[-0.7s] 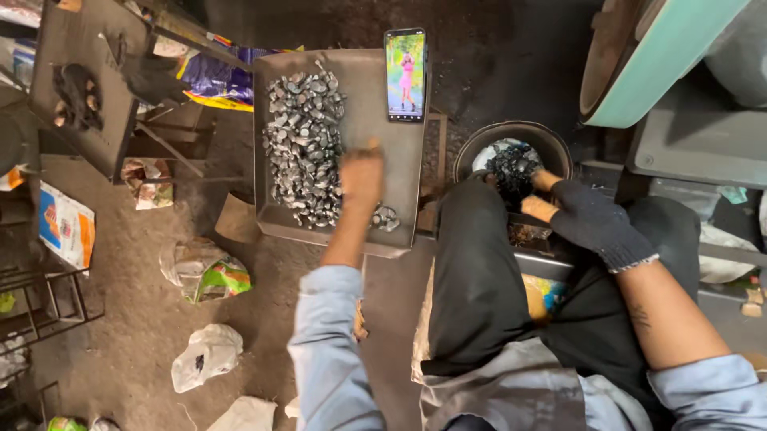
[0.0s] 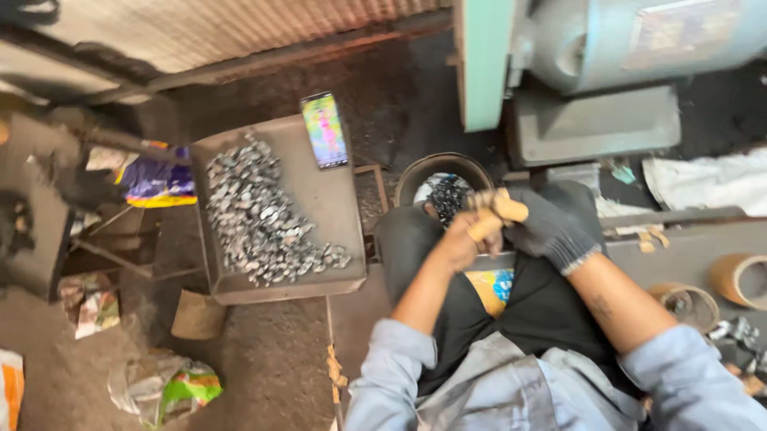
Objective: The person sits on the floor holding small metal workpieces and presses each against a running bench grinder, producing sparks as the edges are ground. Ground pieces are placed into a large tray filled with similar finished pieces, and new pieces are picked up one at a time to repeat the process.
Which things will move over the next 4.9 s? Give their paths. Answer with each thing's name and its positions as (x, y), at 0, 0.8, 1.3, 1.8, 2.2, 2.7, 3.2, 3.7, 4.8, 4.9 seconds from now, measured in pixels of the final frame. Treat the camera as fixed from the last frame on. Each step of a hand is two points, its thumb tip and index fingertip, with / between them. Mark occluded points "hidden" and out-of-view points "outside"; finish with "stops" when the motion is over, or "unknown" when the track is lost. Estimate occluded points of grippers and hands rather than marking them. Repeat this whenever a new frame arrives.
small metal workpiece: (478, 201) (464, 189) (457, 146) (473, 149) (476, 154) (464, 145) hidden hidden hidden hidden
small metal workpiece: hidden hidden hidden hidden hidden hidden hidden (447, 191) (483, 178) (477, 173)
left hand: (495, 211)/(500, 220) (472, 198)/(470, 188) (437, 149)/(439, 137) (485, 175)/(483, 165) (479, 171)/(472, 163) (458, 140)/(452, 128) (320, 229)/(316, 210) (463, 196)/(454, 180) (481, 195)/(475, 178) (488, 199)/(475, 175)
right hand: (498, 201)/(477, 199) (475, 196)/(481, 178) (447, 174)/(439, 153) (480, 158)/(475, 158) (469, 156)/(476, 151) (469, 156)/(461, 151) (452, 217)/(456, 190) (475, 197)/(478, 182) (483, 180)/(484, 169) (489, 174)/(479, 174)

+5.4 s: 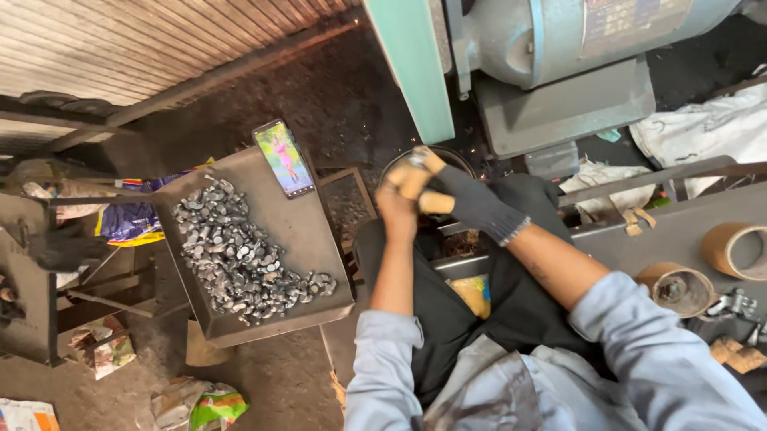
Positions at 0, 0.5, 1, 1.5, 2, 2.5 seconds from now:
small metal workpiece: (416, 159) (436, 149) (441, 158) (410, 149) hidden hidden
left hand: (421, 172)/(415, 159) (456, 162)/(456, 159) (447, 174)/(444, 160) (405, 146)/(402, 135) (300, 240)/(296, 233) (485, 217)/(493, 224)
right hand: (423, 202)/(414, 172) (437, 155)/(439, 159) (444, 160)/(434, 161) (418, 184)/(401, 161) (416, 234)/(416, 207) (475, 199)/(458, 204)

